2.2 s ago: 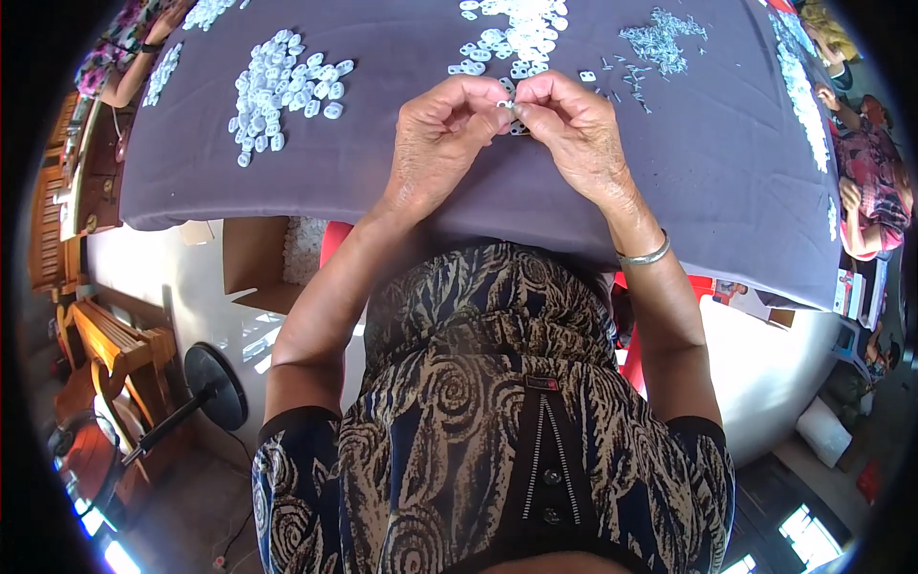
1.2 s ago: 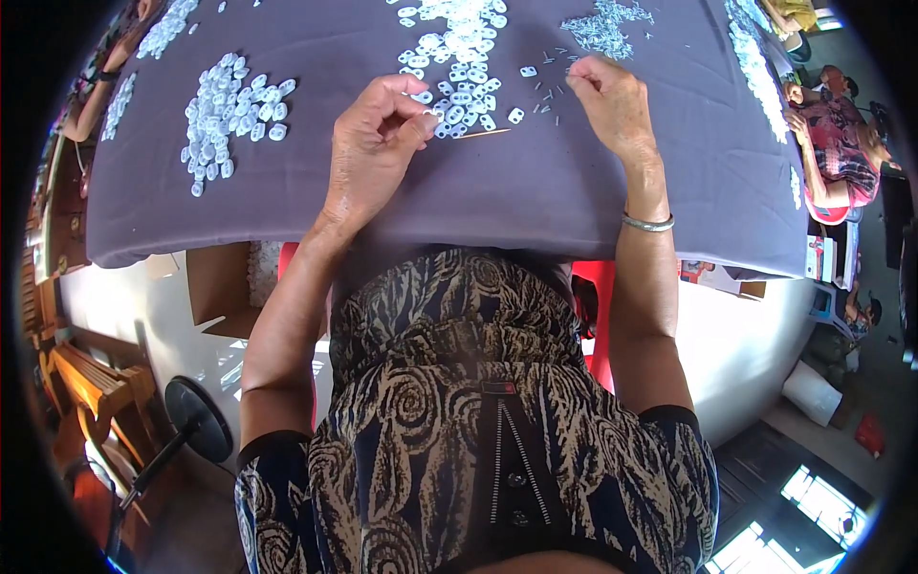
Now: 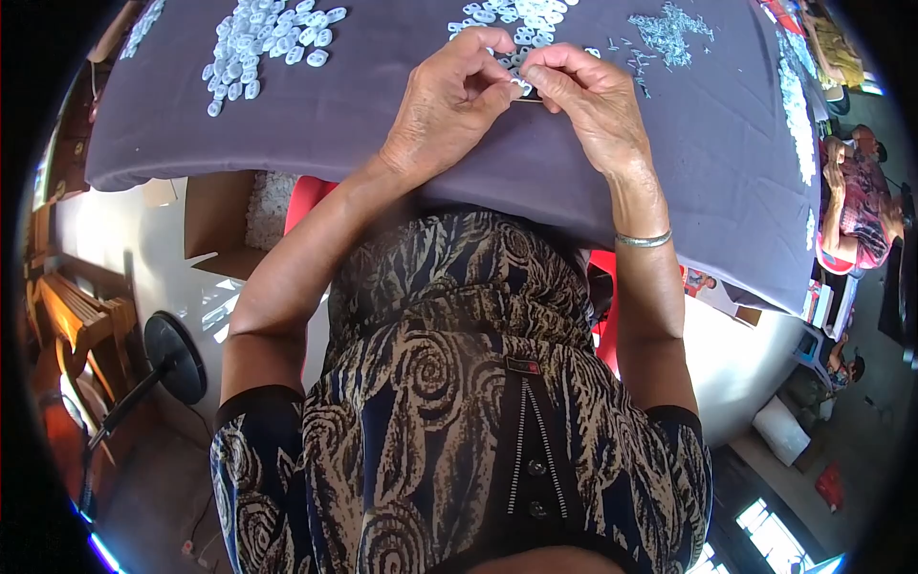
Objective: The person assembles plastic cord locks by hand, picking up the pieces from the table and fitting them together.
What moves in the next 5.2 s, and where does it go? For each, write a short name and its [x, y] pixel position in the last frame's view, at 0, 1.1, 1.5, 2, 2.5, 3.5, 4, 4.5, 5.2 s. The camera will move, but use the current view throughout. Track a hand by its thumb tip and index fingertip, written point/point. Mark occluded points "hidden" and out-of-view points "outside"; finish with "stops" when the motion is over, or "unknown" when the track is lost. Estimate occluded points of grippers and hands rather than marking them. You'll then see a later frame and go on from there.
small white plastic cord lock insert: [521, 88] [511, 80] [494, 69] [441, 30] [452, 32] [497, 67] [508, 77] stops
small metal spring: [519, 75] [508, 71] [478, 47] [440, 20] [450, 22] hidden hidden hidden hidden
white oval two-hole cord lock housing: hidden hidden hidden hidden [533, 36] [536, 35] [519, 52] [515, 56] [507, 64]
left hand: [513, 89]/[512, 53] [505, 86]/[503, 62] [487, 71]/[482, 46] [433, 35]/[431, 10] [440, 39]/[442, 10] [488, 70]/[488, 41] [499, 81]/[485, 32] stops
right hand: [531, 70]/[522, 67] [516, 74]/[519, 73] [572, 49]/[569, 42] [595, 49]/[594, 45] [548, 41]/[543, 30] [544, 39]/[530, 27] [531, 55]/[519, 44] [526, 60]/[514, 46] [522, 62]/[510, 53]

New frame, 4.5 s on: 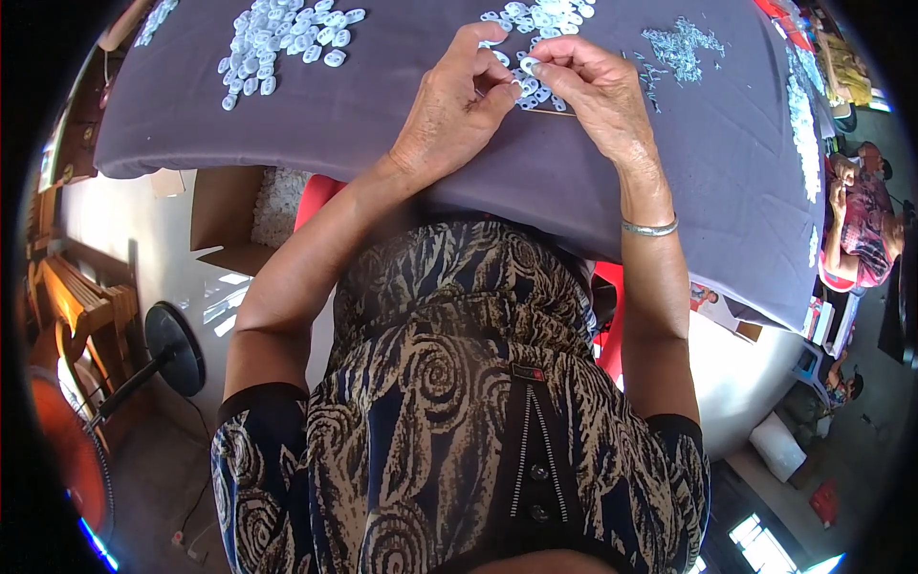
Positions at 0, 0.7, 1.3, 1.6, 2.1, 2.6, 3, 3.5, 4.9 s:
small white plastic cord lock insert: [522, 86] [521, 87] [521, 86] [520, 84] [515, 89] [505, 81] [497, 74] hidden hidden
white oval two-hole cord lock housing: [529, 66] [521, 74] [521, 76] [523, 77] [518, 85] [506, 78] [497, 73] hidden hidden
left hand: [510, 92]/[502, 41] [510, 88]/[503, 41] [510, 88]/[497, 43] [508, 84]/[508, 46] [513, 80]/[502, 47] [503, 83]/[507, 51] [475, 60]/[479, 41] [356, 10]/[356, 2] [505, 79]/[513, 52]
right hand: [540, 71]/[529, 57] [537, 73]/[524, 63] [524, 99]/[519, 73] [524, 94]/[522, 69] [513, 100]/[516, 71] [498, 103]/[518, 93] [505, 99]/[529, 79] [581, 53]/[587, 56] [532, 91]/[536, 88]

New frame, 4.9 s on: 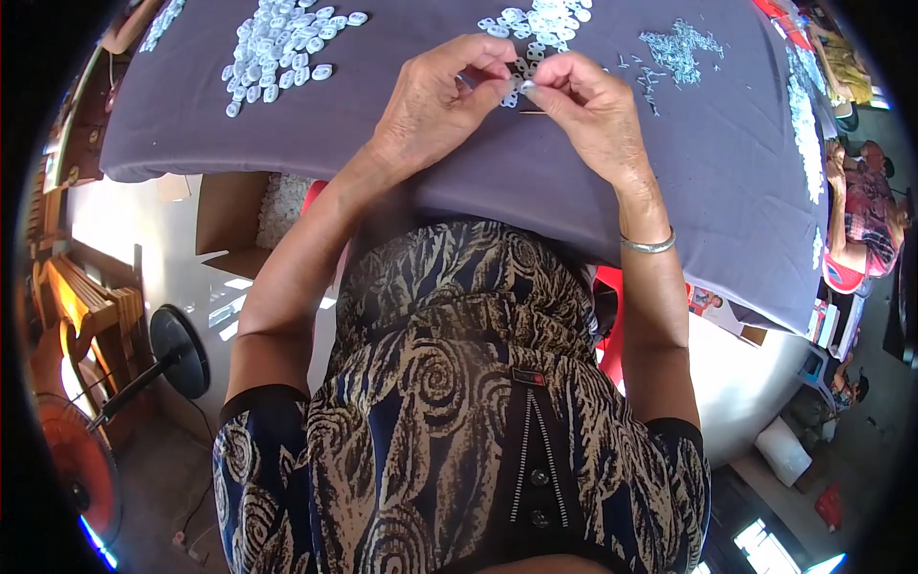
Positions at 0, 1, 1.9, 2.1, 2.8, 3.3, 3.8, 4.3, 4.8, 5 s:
small white plastic cord lock insert: [526, 86] [518, 87] [517, 79] [522, 85] [520, 81] [505, 80] [510, 79] [509, 81] [521, 102] [527, 93]
small metal spring: hidden hidden hidden hidden hidden hidden [620, 120] [616, 118] [592, 104] [571, 77]
left hand: [502, 85]/[509, 57] [515, 88]/[522, 29] [509, 79]/[507, 50] [518, 86]/[515, 45] [514, 88]/[512, 50] [499, 80]/[496, 45] [503, 78]/[498, 43] [502, 80]/[498, 49] [514, 100]/[515, 68] [523, 96]/[526, 63]
right hand: [530, 96]/[534, 92] [531, 90]/[529, 80] [541, 87]/[534, 73] [539, 82]/[538, 78] [533, 85]/[526, 86] [659, 49]/[639, 69] [629, 119]/[635, 121] [620, 121]/[626, 121] [596, 103]/[595, 103] [581, 84]/[580, 74]

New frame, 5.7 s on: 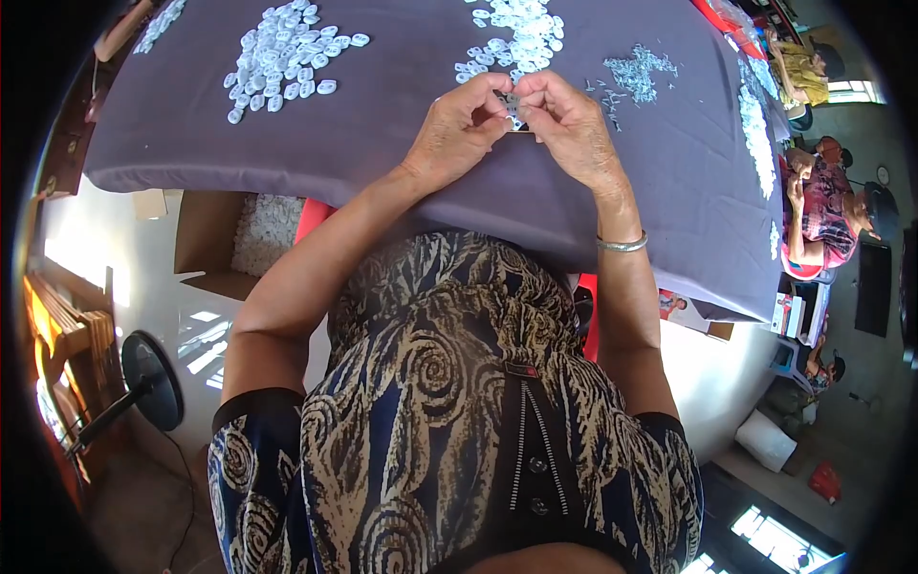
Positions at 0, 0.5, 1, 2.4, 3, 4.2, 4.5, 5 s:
small white plastic cord lock insert: [514, 123] [517, 124] [512, 121] [444, 62] [470, 74] [502, 103] stops
small metal spring: [514, 99] [512, 104] [508, 107] [444, 51] [472, 63] hidden hidden hidden
white oval two-hole cord lock housing: hidden hidden hidden hidden [518, 111] [526, 77] [508, 84] [506, 83]
left hand: [505, 121]/[513, 89] [507, 121]/[511, 85] [502, 117]/[496, 85] [439, 64]/[424, 42] [463, 77]/[455, 51] [493, 104]/[493, 78] stops
right hand: [526, 107]/[518, 94] [525, 108]/[517, 94] [516, 105]/[509, 93] [547, 99]/[545, 98] [522, 113]/[523, 102] [532, 76]/[536, 79] [515, 78]/[522, 82] [514, 79]/[519, 84]

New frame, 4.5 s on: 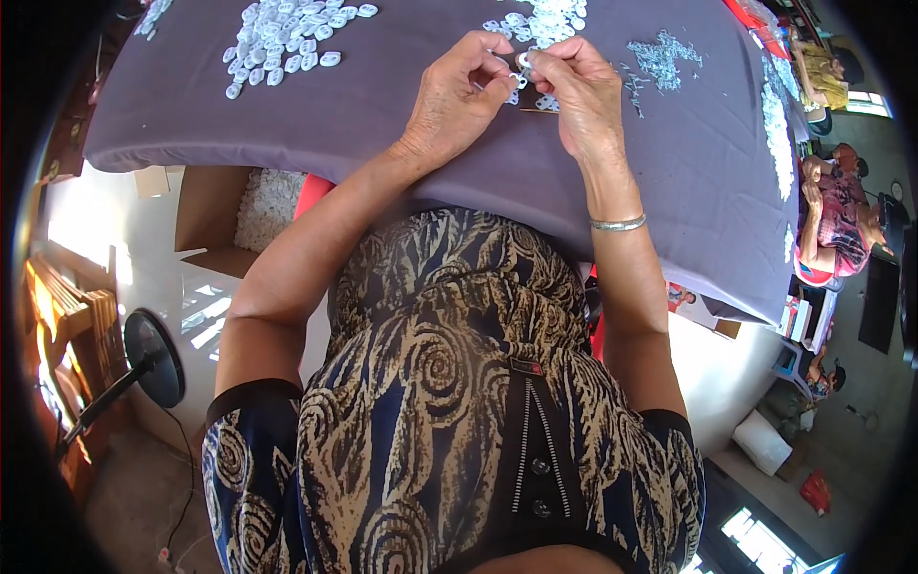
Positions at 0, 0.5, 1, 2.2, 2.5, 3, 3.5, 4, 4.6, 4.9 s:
small white plastic cord lock insert: [518, 80] [518, 80] hidden [517, 80] [518, 79] [520, 78] [526, 80] [524, 84] [527, 95] [520, 99]
white oval two-hole cord lock housing: [525, 60] [524, 60] [524, 60] [516, 69] [517, 68] [522, 67] [526, 71] [527, 80] [528, 94] [522, 97]
right hand: [534, 55]/[541, 59] [532, 56]/[538, 61] [532, 57]/[539, 60] [529, 63]/[527, 60] [531, 61]/[525, 58] [523, 88]/[520, 49] [523, 89]/[521, 53] [517, 95]/[520, 59] [510, 106]/[533, 92] [503, 107]/[525, 101]

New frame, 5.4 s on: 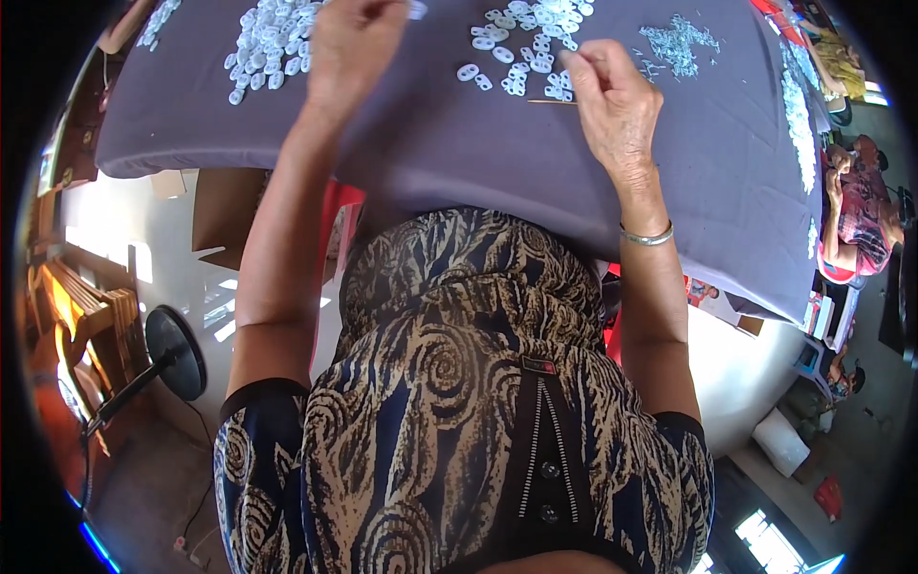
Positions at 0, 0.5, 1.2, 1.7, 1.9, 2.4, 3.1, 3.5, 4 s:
white oval cord lock piece: hidden hidden hidden hidden [531, 76] [511, 89] [587, 55] [555, 63] [528, 64]
left hand: [410, 7]/[412, 1] outside [473, 50]/[456, 44] [485, 79]/[484, 63] [484, 76]/[484, 61] [481, 70]/[489, 53] [484, 67]/[489, 47] [531, 77]/[527, 31] [524, 76]/[525, 33]
right hand: [564, 60]/[578, 54] [563, 68]/[559, 60] [546, 80]/[550, 67] [539, 80]/[556, 77] [537, 79]/[551, 75] [519, 93]/[517, 81] [591, 60]/[589, 53] [567, 66]/[565, 56] [539, 71]/[534, 62]

